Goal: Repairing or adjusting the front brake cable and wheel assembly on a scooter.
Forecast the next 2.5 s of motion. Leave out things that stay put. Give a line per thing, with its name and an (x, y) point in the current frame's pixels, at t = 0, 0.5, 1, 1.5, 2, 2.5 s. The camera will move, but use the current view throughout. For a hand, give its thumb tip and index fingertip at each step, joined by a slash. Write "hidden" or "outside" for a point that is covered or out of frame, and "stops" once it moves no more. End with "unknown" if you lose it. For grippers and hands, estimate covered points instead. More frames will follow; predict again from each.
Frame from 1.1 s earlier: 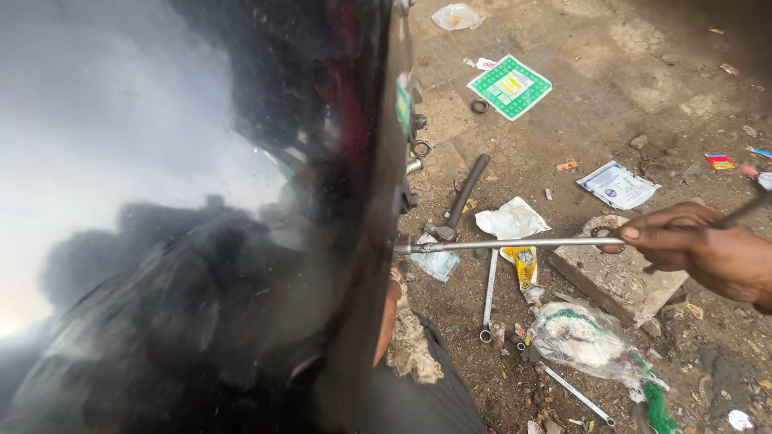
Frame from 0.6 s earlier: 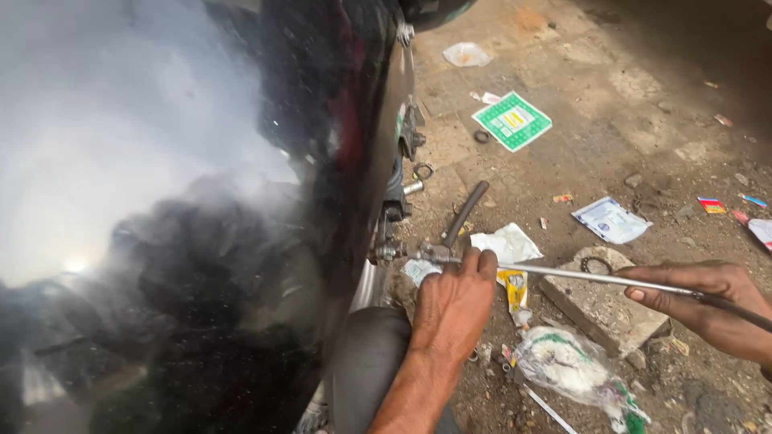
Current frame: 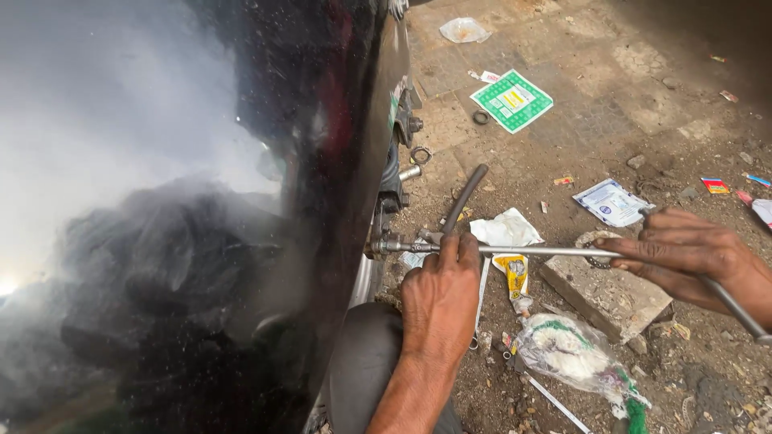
long L-shaped socket wrench: (573, 252) (567, 249) (574, 251) (565, 248) (567, 244) (581, 234)
left hand: (451, 270)/(457, 237) (462, 270)/(461, 239) (459, 270)/(461, 244) (449, 273)/(455, 243) (461, 267)/(463, 236) (466, 252)/(477, 221)
right hand: (625, 272)/(601, 241) (612, 266)/(603, 250) (616, 268)/(602, 260) (622, 264)/(607, 243) (620, 262)/(604, 240) (621, 248)/(609, 237)

